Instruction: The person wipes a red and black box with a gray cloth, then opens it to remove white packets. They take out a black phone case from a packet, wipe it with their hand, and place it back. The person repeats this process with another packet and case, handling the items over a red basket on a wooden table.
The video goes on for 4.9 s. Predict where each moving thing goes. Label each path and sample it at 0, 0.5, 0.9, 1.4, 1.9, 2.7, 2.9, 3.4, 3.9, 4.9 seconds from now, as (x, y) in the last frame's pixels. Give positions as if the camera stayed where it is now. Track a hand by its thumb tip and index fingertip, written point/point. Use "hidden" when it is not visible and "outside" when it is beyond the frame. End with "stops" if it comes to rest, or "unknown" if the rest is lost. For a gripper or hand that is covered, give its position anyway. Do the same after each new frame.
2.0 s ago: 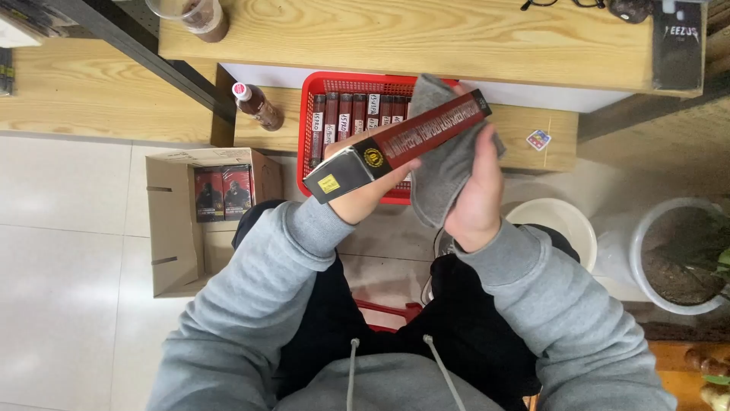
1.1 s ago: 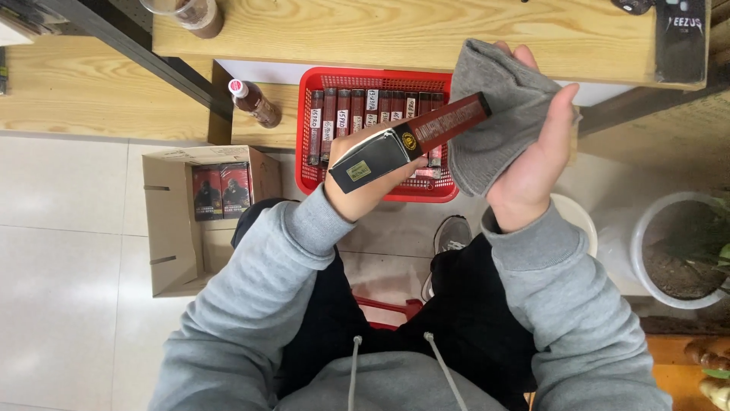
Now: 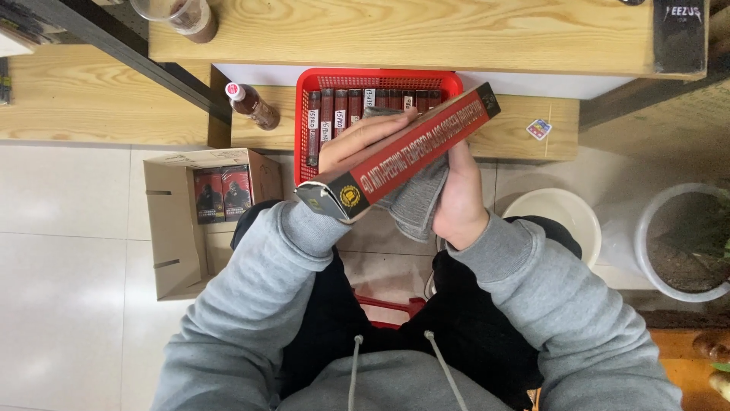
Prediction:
red and black screen protector box: (399, 151) (395, 135) (395, 131) (368, 115) (345, 111) (394, 173) (412, 193) (354, 140) (385, 199) (363, 159)
gray cloth: (416, 188) (441, 158) (470, 128) (411, 183) (436, 142) (425, 144) (449, 143) (358, 216) (419, 131) (369, 221)
left hand: (402, 186)/(402, 125) (413, 156)/(406, 142) (415, 153)/(409, 140) (403, 146)/(382, 109) (333, 107)/(339, 84) (387, 133)/(419, 136) (417, 173)/(436, 129) (322, 93)/(339, 67) (388, 137)/(395, 108) (350, 117)/(356, 99)
right hand: (449, 121)/(417, 120) (488, 105)/(451, 88) (523, 90)/(479, 67) (441, 125)/(412, 115) (456, 148)/(436, 97) (381, 208)/(374, 145) (457, 155)/(453, 77) (356, 297)/(318, 250) (406, 187)/(385, 137) (358, 273)/(338, 224)

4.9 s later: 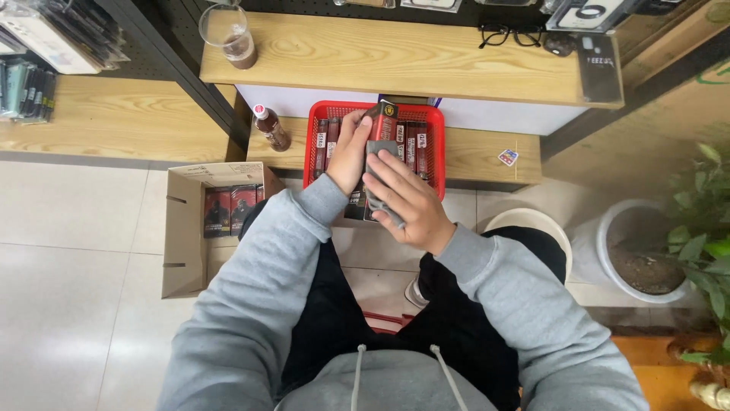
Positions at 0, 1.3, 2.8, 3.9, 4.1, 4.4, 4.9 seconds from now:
red and black screen protector box: (376, 154) (388, 161) (400, 165) (411, 192) (405, 188) (362, 143) (372, 152)
gray cloth: (383, 174) (408, 144) (423, 133) (442, 145) (433, 153) (384, 198) (398, 206)
left hand: (370, 118)/(373, 111) (390, 114)/(385, 94) (403, 119)/(392, 105) (419, 153)/(402, 128) (414, 147)/(396, 124) (343, 105)/(341, 106) (358, 116)/(350, 113)
right hand: (373, 215)/(361, 176) (391, 155)/(397, 112) (412, 139)/(419, 98) (432, 157)/(449, 114) (423, 170)/(442, 127) (373, 219)/(378, 176) (390, 201)/(386, 167)

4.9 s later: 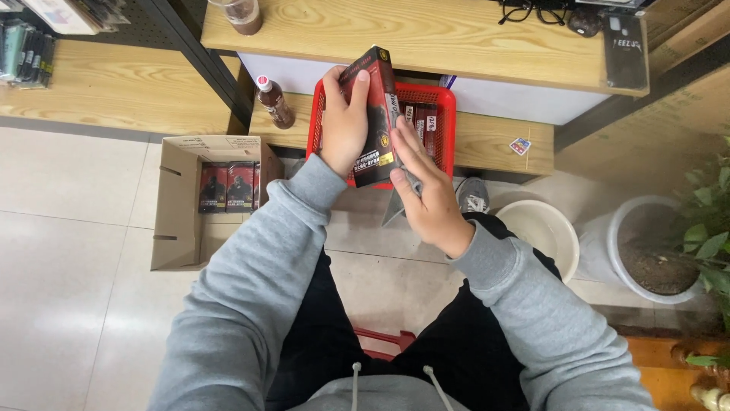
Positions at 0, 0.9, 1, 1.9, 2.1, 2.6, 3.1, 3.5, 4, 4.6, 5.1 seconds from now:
red and black screen protector box: (374, 118) (355, 96) (358, 101) (427, 151) (417, 142) (386, 158) (382, 124) (415, 190) (393, 153) (384, 167) (364, 131)
gray cloth: (404, 177) (443, 133) (436, 133) (477, 93) (469, 111) (414, 134) (386, 170) (447, 122) (431, 134) (406, 153) (379, 173)
left hand: (360, 74)/(351, 71) (333, 55)/(326, 55) (341, 59)/(328, 54) (410, 119)/(430, 132) (400, 109)/(424, 119) (381, 109)/(405, 100) (356, 83)/(386, 96) (427, 141)/(449, 120) (389, 100)/(411, 84) (375, 111)/(413, 96) (328, 83)/(364, 96)
right hand: (395, 171)/(392, 132) (460, 122)/(450, 108) (447, 135)/(444, 119) (478, 112)/(484, 75) (483, 109)/(478, 81) (389, 197)/(388, 122) (367, 235)/(356, 170) (456, 133)/(445, 83) (440, 178)/(418, 128) (390, 212)/(398, 147) (367, 220)/(365, 162)

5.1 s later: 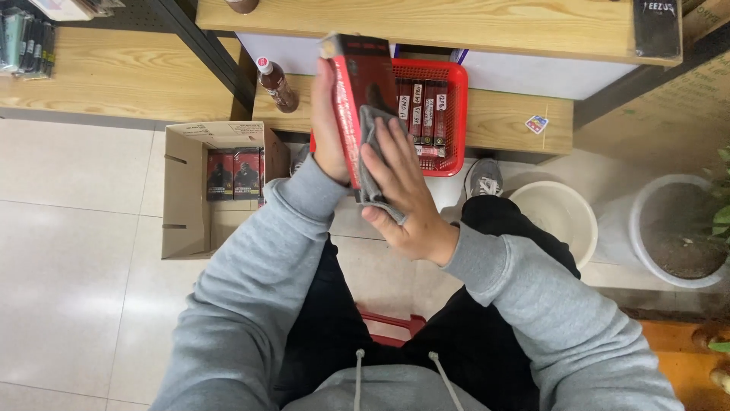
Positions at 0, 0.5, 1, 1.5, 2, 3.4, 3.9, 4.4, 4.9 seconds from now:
red and black screen protector box: (363, 114) (414, 188) (399, 176) (326, 100) (372, 119) (404, 160) (373, 130) (312, 98) (332, 100)
gray cloth: (380, 160) (438, 126) (429, 125) (370, 174) (394, 161) (462, 128) (393, 163) (398, 165) (398, 178)
left hand: (322, 62)/(362, 74) (428, 133)/(449, 108) (405, 118)/(435, 99) (271, 58)/(314, 46) (340, 78)/(383, 85) (387, 107)/(400, 57) (342, 80)/(384, 86) (244, 86)/(283, 57) (339, 156)/(258, 91)
right hand: (368, 210)/(365, 148) (443, 165)/(439, 95) (418, 169)/(436, 103) (356, 230)/(350, 176) (370, 202)/(366, 142) (498, 93)/(462, 79) (373, 193)/(373, 129) (397, 151)/(394, 110) (421, 141)/(413, 119)

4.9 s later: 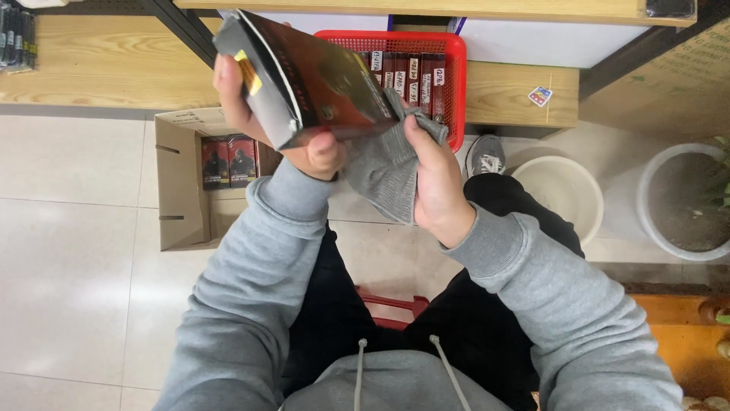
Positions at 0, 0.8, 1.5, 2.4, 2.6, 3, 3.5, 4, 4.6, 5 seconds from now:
red and black screen protector box: (310, 80) (312, 73) (364, 104) (377, 147) (395, 151) (406, 152) (391, 141) (333, 87) (341, 96) (339, 87)
gray cloth: (390, 162) (391, 155) (371, 154) (397, 124) (425, 108) (445, 98) (443, 104) (405, 152) (454, 88) (413, 118)
left hand: (322, 141)/(227, 73) (348, 124)/(251, 58) (330, 57)/(342, 46) (366, 71)/(383, 56) (391, 93)/(407, 66) (418, 107)/(424, 66) (404, 87)/(402, 76) (283, 48)/(312, 19) (296, 47)/(322, 41) (295, 43)/(285, 27)
right hand: (412, 121)/(404, 98) (404, 115)/(398, 94) (350, 168)/(350, 120) (379, 135)/(377, 92) (415, 108)/(417, 64) (476, 80)/(470, 33) (490, 71)/(484, 78) (423, 102)/(412, 88) (521, 48)/(489, 52) (408, 109)/(390, 96)

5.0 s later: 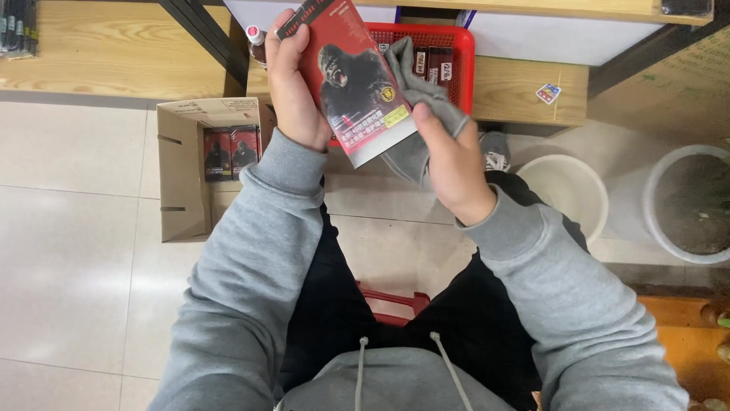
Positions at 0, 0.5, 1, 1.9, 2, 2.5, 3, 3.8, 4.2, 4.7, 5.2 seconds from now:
red and black screen protector box: (347, 80) (395, 122) (338, 80) (401, 135) (393, 126) (373, 116) (378, 113) (378, 92) (408, 94) (476, 94) (487, 102)
gray cloth: (422, 114) (448, 66) (408, 95) (453, 73) (458, 84) (540, 31) outside outside stops
left hand: (303, 33)/(292, 17) (390, 66)/(374, 48) (303, 21)/(296, 13) (413, 83)/(405, 64) (405, 78)/(394, 61) (384, 67)/(371, 50) (394, 72)/(383, 53) (397, 68)/(379, 17) (423, 75)/(404, 13) (329, 93)/(317, 86) (341, 98)/(331, 92)
right hand: (418, 105)/(399, 90) (436, 91)/(433, 50) (403, 125)/(398, 85) (471, 53)/(460, 45) (478, 44)/(466, 51) (569, 24)/(567, 13) outside (573, 0)/outside (427, 56)/(431, 66) (505, 62)/(510, 76) (521, 72)/(524, 87)

